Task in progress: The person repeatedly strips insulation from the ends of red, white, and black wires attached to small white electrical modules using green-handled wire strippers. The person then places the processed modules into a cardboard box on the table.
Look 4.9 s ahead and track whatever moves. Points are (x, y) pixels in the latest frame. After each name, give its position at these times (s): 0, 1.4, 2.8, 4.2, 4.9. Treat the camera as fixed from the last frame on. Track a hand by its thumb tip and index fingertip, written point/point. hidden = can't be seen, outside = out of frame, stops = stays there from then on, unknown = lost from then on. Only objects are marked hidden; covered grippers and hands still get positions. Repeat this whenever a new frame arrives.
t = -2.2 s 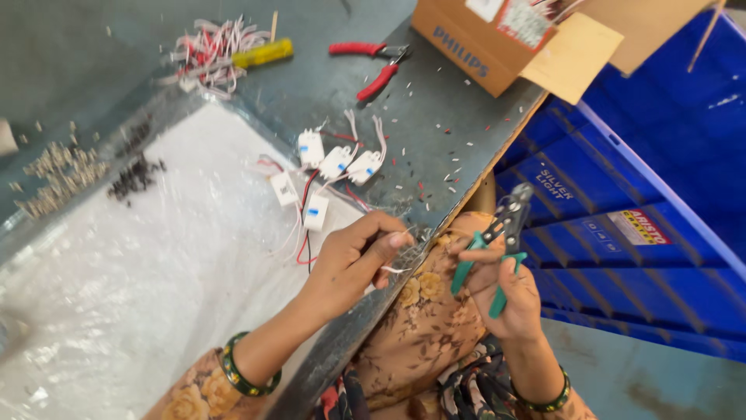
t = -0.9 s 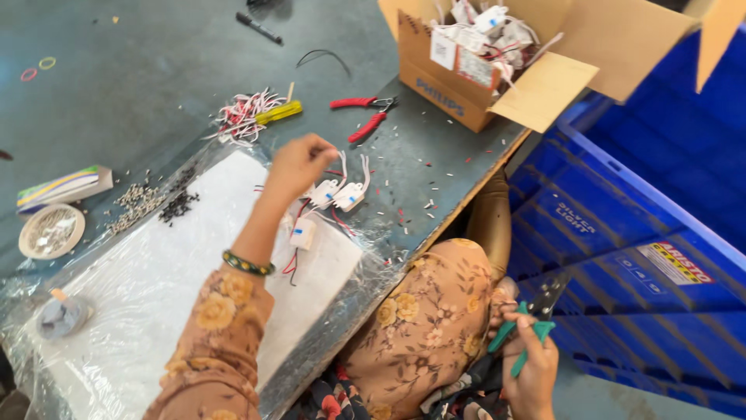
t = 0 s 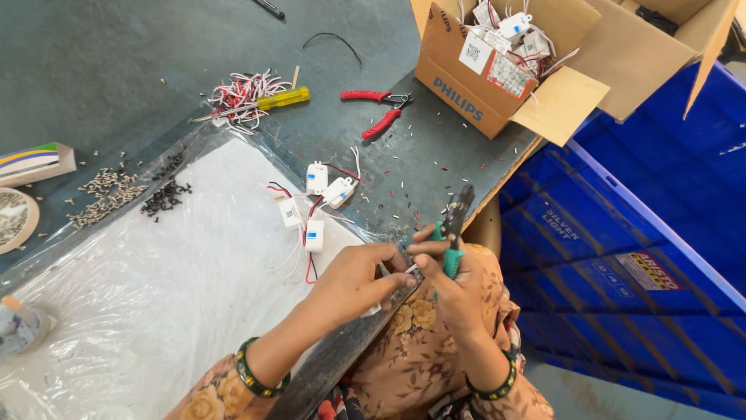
green-handled wire strippers: (451, 233) (454, 243) (435, 272) (442, 289) (489, 283)
small white wired module: (372, 308) (385, 295) hidden hidden hidden
left hand: (411, 279)/(401, 280) (408, 266)/(405, 264) (404, 261)/(409, 255) (415, 270)/(412, 274) (413, 259)/(424, 266)
right hand: (420, 259)/(416, 251) (426, 262)/(424, 260) (431, 288)/(424, 266) (422, 310)/(430, 303) (483, 306)/(449, 295)

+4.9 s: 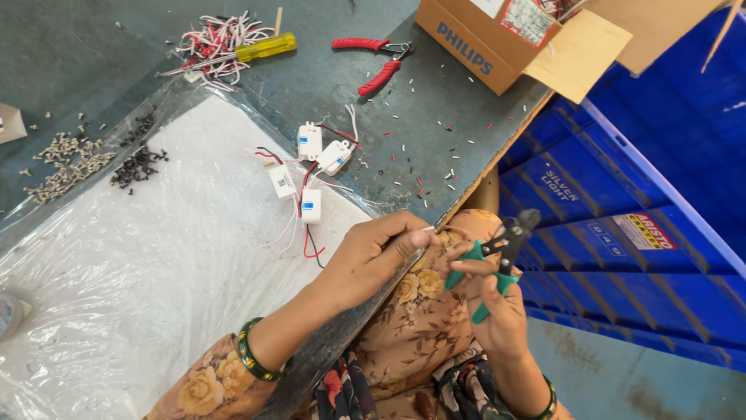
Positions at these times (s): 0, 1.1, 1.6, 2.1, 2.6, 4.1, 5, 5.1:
green-handled wire strippers: (498, 257) (467, 253) (462, 255) (469, 258) (467, 259) (494, 262) (472, 247) (480, 243)
small white wired module: hidden (398, 277) (393, 279) (399, 278) hidden (369, 153) (370, 242) (370, 245)
left hand: (419, 234)/(430, 241) (425, 241)/(430, 244) (428, 244)/(432, 242) (429, 246)/(432, 241) (430, 248)/(428, 245) (405, 187)/(403, 170) (393, 234)/(391, 226) (397, 227)/(399, 219)
right hand: (492, 280)/(455, 269) (465, 276)/(466, 257) (452, 280)/(446, 243) (452, 272)/(464, 254) (449, 274)/(465, 263) (478, 274)/(460, 277) (455, 263)/(440, 260) (457, 259)/(444, 245)

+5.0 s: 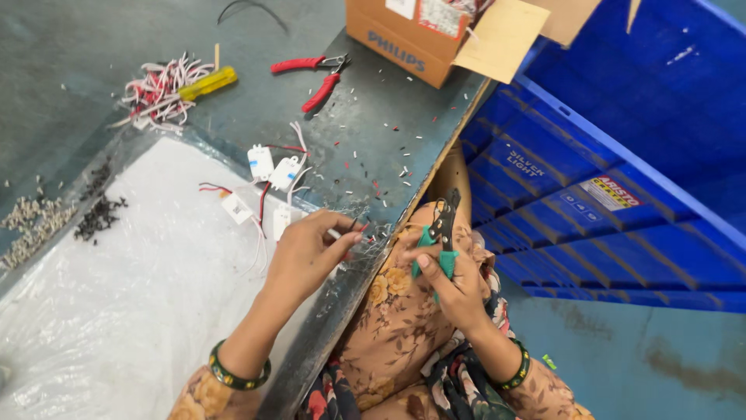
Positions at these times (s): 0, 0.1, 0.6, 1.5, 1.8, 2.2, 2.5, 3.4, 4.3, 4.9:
green-handled wire strippers: (439, 240) (445, 235) (403, 225) (398, 233) (404, 236) (407, 236) (400, 265) (438, 237) (425, 198) (410, 207)
small white wired module: (338, 247) (338, 250) hidden hidden hidden hidden hidden hidden (349, 258) (363, 273)
left hand: (359, 237)/(358, 229) (361, 229)/(364, 221) (356, 222)/(360, 211) (359, 225)/(364, 216) (359, 225)/(364, 217) (360, 226)/(362, 219) (364, 242)/(356, 261) (366, 219)/(382, 229) (361, 220)/(370, 221) (369, 244)/(375, 243)
right hand: (424, 258)/(411, 257) (425, 254)/(410, 241) (411, 246)/(395, 211) (392, 246)/(394, 230) (403, 251)/(402, 235) (407, 252)/(405, 239) (402, 288)/(405, 280) (426, 271)/(406, 253) (413, 218)/(396, 207) (418, 229)/(409, 205)

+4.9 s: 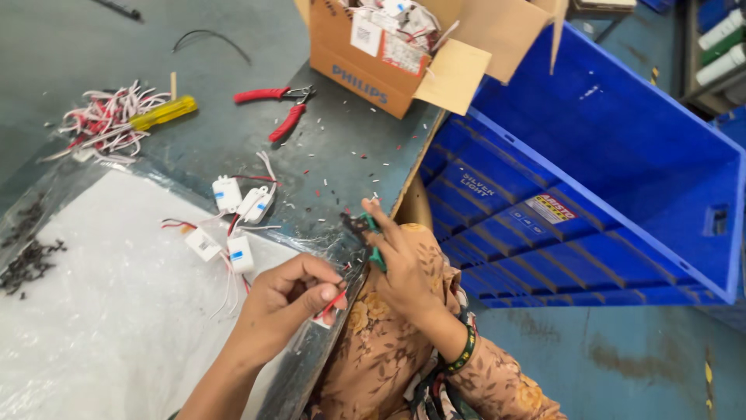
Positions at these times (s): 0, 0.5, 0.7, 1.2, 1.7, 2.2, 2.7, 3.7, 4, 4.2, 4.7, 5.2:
green-handled wire strippers: (366, 238) (357, 247) (357, 247) (356, 248) (356, 246) (356, 250) (359, 258) (359, 264) (368, 262) (399, 242) (408, 243) (423, 253)
small white wired module: (326, 314) (309, 304) (308, 306) (312, 298) (307, 296) (303, 298) (301, 297) (294, 304) (292, 306) (293, 303) (333, 257) hidden
left hand: (330, 283)/(336, 280) (319, 261)/(321, 258) (320, 260)/(322, 257) (320, 259)/(323, 257) (317, 255)/(321, 253) (319, 257)/(324, 249) (320, 256)/(323, 249) (320, 260)/(318, 264) (312, 257)/(322, 261) (305, 248)/(314, 255) (343, 208)/(345, 213) outside
right hand: (375, 259)/(365, 237) (372, 270)/(354, 234) (371, 271)/(353, 234) (372, 273)/(351, 232) (370, 271)/(345, 236) (370, 270)/(341, 237) (346, 273)/(355, 256) (350, 285)/(360, 279) (382, 273)/(345, 276) (412, 253)/(375, 264) (426, 238)/(401, 251) (433, 255)/(410, 266)

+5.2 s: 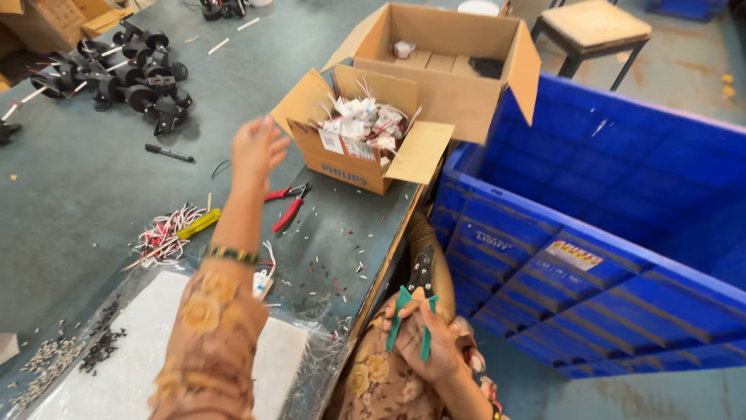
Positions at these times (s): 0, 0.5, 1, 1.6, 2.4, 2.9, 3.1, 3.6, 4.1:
green-handled wire strippers: (416, 300) (413, 290) (417, 285) (383, 239) (372, 263) (381, 263) (386, 262) (383, 263) (379, 292)
small white wired module: (262, 283) hidden hidden hidden (325, 370) (283, 304) (299, 310) (344, 326) (307, 326)
left hand: (272, 109)/(272, 111) (271, 276)/(263, 269) (299, 278)/(291, 255) (330, 290)/(335, 271) (341, 326)/(347, 330) (288, 268)/(293, 269) (333, 297)/(329, 297) (352, 300)/(354, 298) (325, 288)/(333, 283)
right hand: (427, 300)/(405, 313) (427, 299)/(406, 315) (426, 296)/(405, 309) (369, 263)/(361, 257) (360, 276)/(356, 277) (374, 276)/(367, 276) (376, 277)/(371, 276) (376, 282)/(372, 291) (377, 303)/(363, 278)

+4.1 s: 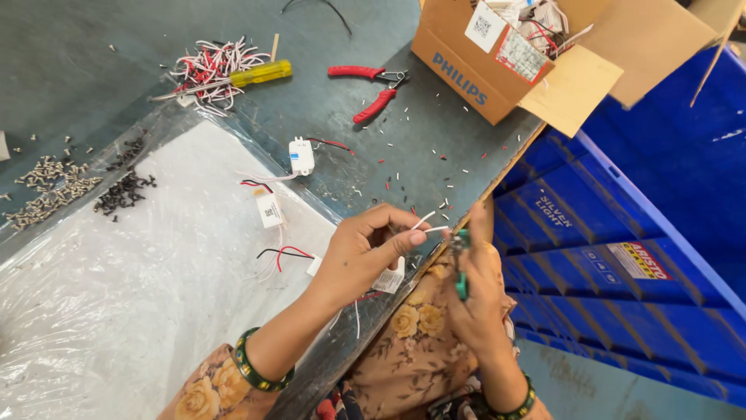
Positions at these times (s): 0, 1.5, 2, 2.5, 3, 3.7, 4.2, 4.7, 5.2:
green-handled wire strippers: (460, 257) (447, 257) (453, 263) (454, 263) (453, 262) (429, 277) (496, 252) (583, 233) (466, 233)
left hand: (420, 237)/(423, 232) (426, 242)/(438, 231) (428, 244)/(437, 234) (428, 245)/(439, 234) (430, 248)/(439, 236) (417, 234)/(424, 228) (432, 251)/(439, 248) (433, 250)/(438, 248) (429, 241)/(438, 229)
right hand: (451, 267)/(449, 235) (416, 266)/(433, 242) (426, 265)/(431, 251) (432, 264)/(430, 248) (434, 264)/(433, 250) (448, 287)/(410, 261) (467, 273)/(459, 254) (538, 242)/(532, 237) (452, 253)/(439, 236)

